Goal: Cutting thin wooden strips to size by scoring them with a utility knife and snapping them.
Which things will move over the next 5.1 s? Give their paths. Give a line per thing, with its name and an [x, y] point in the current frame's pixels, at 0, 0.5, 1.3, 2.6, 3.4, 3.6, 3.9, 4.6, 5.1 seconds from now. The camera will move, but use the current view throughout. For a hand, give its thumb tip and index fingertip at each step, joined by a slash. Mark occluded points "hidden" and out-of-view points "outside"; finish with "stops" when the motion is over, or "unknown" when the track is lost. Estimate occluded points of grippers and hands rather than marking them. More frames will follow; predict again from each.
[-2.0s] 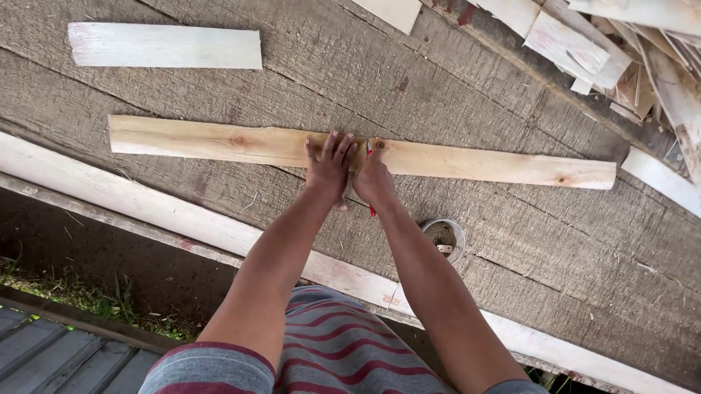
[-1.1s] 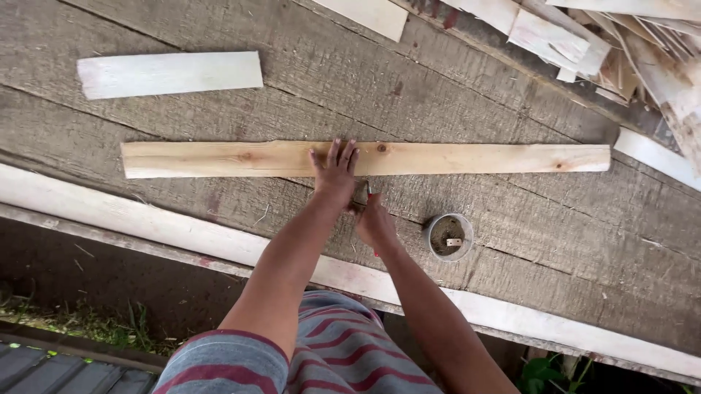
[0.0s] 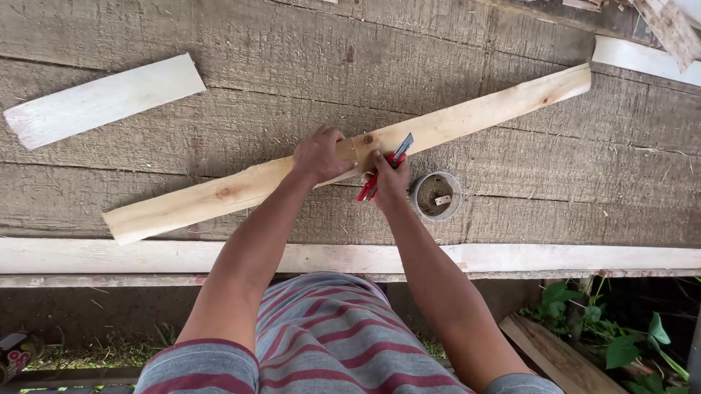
red utility knife: [386, 169] [406, 162] [502, 187] [523, 194] [522, 193] [523, 192] [526, 194] [505, 186] [505, 179]
longer tan wooden strip with two dark knots: [478, 115] [489, 114] [612, 162] [634, 181] [627, 180] [626, 182] [627, 182] [640, 180] [631, 179]
shorter tan wooden strip with one reddish knot: [228, 195] [246, 176] [417, 168] [467, 165] [455, 153] [454, 171] [479, 172] [490, 174] [490, 174]
left hand: [353, 165]/[340, 145] [379, 162]/[360, 129] [486, 179]/[479, 145] [490, 187]/[505, 157] [474, 168]/[491, 145] [464, 170]/[482, 140] [493, 177]/[506, 160] [504, 165]/[522, 164] [501, 161]/[513, 167]
right hand: [375, 150]/[387, 156] [398, 141]/[410, 150] [502, 166]/[507, 176] [519, 175]/[526, 186] [518, 180]/[523, 185] [517, 180]/[522, 183] [518, 182]/[521, 187] [503, 187]/[505, 188] [506, 179]/[505, 181]

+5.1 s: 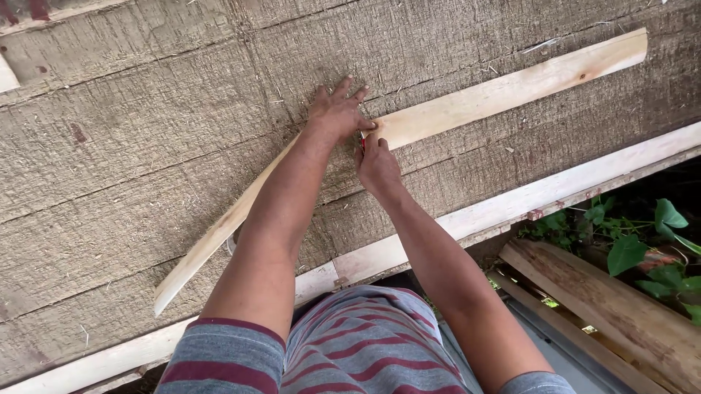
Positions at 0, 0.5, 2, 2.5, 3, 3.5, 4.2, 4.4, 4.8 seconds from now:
red utility knife: [361, 146] hidden [397, 157] [315, 103] [310, 104] [335, 67] [343, 69] [375, 63] [393, 62]
longer tan wooden strip with two dark knots: [506, 93] [505, 92] [528, 60] outside [71, 63] [173, 83] [196, 75] [203, 77] [223, 72]
left hand: [344, 128]/[368, 125] [365, 134]/[367, 114] [366, 127]/[369, 122] [304, 157]/[296, 137] [213, 119]/[214, 113] [249, 110]/[248, 97] [76, 121]/[14, 126] [56, 122]/outside [43, 120]/[8, 122]
right hand: [358, 148]/[366, 146] [365, 165]/[369, 168] [403, 127]/[415, 132] [273, 138]/[308, 79] [305, 129]/[287, 80] [334, 78]/[303, 40] [323, 52]/[346, 38] [355, 33]/[392, 28] [386, 12]/[418, 19]

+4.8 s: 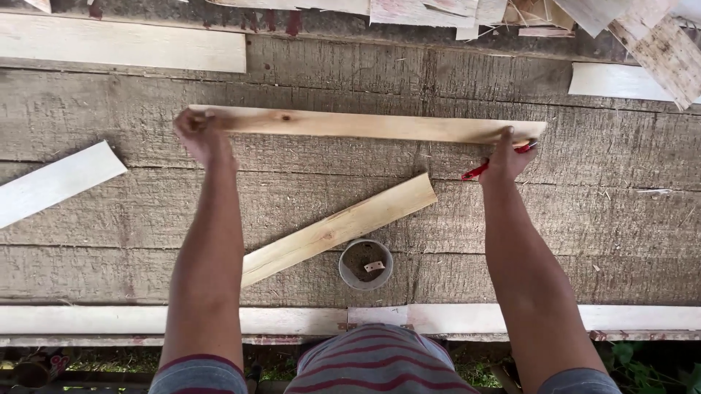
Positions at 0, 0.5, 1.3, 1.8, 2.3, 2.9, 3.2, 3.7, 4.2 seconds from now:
red utility knife: [499, 160] [417, 170] [433, 178] [434, 178] [433, 181] [431, 183] [431, 184] [433, 174] [420, 166]
longer tan wooden strip with two dark knots: [367, 125] [468, 140] [473, 137] [474, 146] [473, 145] [481, 139] [484, 142] [503, 126] [485, 95]
left hand: [216, 115]/[196, 109] [307, 147]/[300, 148] [301, 146]/[299, 153] [312, 155]/[314, 165] [305, 158]/[308, 165] [304, 153]/[303, 147] [305, 151]/[303, 146] [314, 158]/[310, 153] [332, 168]/[330, 163]
right hand: [510, 122]/[532, 134] [430, 137]/[428, 150] [438, 148]/[446, 158] [440, 151]/[450, 160] [433, 154]/[446, 163] [433, 158]/[446, 165] [435, 159]/[446, 167] [433, 145]/[449, 150] [409, 138]/[441, 141]

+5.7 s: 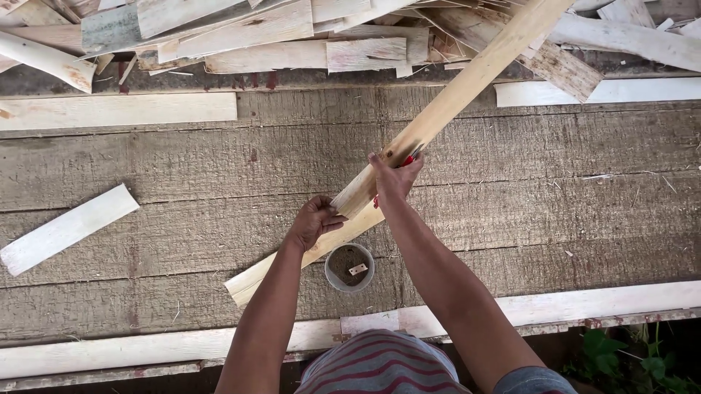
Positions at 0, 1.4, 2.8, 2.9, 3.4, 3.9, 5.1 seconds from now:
red utility knife: [401, 171] [397, 144] [443, 150] [444, 149] [444, 143] [404, 131] [396, 131]
longer tan wooden strip with two dark knots: [455, 98] [296, 109] [358, 122] [360, 121] [362, 116] [358, 118] [356, 116]
left hand: [335, 208]/[332, 202] [303, 159]/[305, 157] [324, 135]/[331, 140] [326, 134]/[332, 140] [320, 130]/[325, 134] [289, 137]/[270, 107] [285, 132]/[267, 107]
right hand: [368, 155]/[415, 155] [388, 162]/[380, 123] [436, 133]/[451, 134] [438, 132]/[451, 132] [435, 130]/[449, 123] [385, 136]/[404, 114] [382, 133]/[396, 112]

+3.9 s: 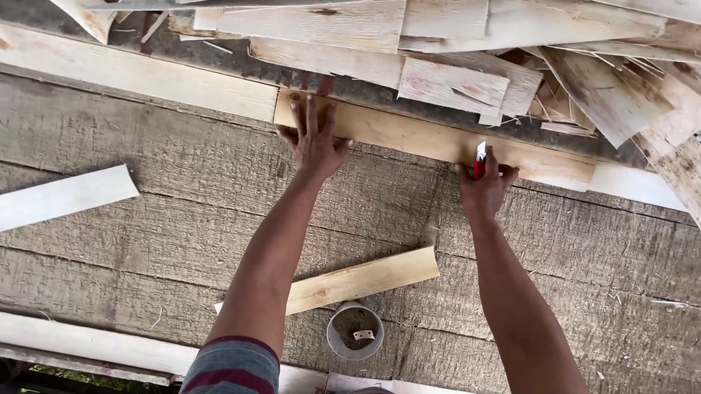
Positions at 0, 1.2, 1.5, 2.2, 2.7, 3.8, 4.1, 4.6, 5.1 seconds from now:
red utility knife: [480, 167] [472, 167] [483, 172] [566, 217] stops
longer tan wooden strip with two dark knots: [433, 139] [434, 136] [461, 144] [506, 163] [509, 165] [502, 162] [489, 160] [493, 158] [482, 158]
left hand: [347, 139]/[336, 101] [344, 132]/[332, 98] [376, 138]/[366, 102] [517, 189]/[541, 166] [514, 187]/[537, 168] [521, 188]/[538, 170] [518, 186]/[535, 168] [522, 186]/[541, 169] [496, 178]/[516, 162]
right hand: [456, 166]/[487, 148] [455, 163]/[480, 144] [465, 173]/[490, 149] [556, 213]/[580, 192] [553, 216]/[560, 211] [559, 219]/[570, 195] [559, 218]/[572, 191] [555, 220]/[568, 194] [558, 217]/[573, 192]

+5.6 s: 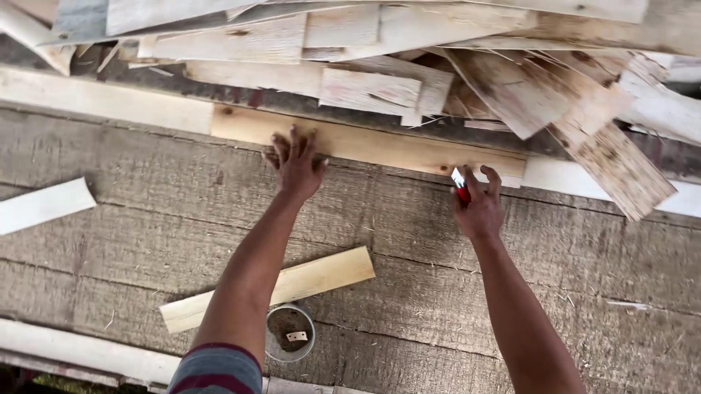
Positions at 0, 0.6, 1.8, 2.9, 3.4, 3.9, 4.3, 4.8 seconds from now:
red utility knife: [462, 192] [454, 183] [379, 279] [291, 339] [274, 349] [279, 352] [337, 358] [372, 318]
longer tan wooden strip with two dark knots: [368, 146] [343, 137] [311, 186] stops
shorter tan wooden strip with one reddish knot: [279, 287] [279, 287] [272, 280] [243, 237] [278, 241] [288, 254] [336, 282] [357, 253]
small round clear plastic tub: [288, 333] [288, 333] [288, 333] [245, 310] [206, 343] stops
left hand: [328, 162]/[317, 129] [332, 156]/[319, 128] [259, 289]/[251, 259] [205, 280]/[207, 270] [240, 293]/[247, 273] [259, 312]/[259, 297] [297, 340]/[310, 331] [305, 322]/[313, 313]
right hand: [454, 189]/[464, 166] [447, 178]/[456, 158] [364, 271]/[384, 254] [279, 314]/[289, 312] [266, 325]/[277, 311] [264, 333]/[277, 319] [330, 336]/[338, 332] [356, 314]/[365, 303]

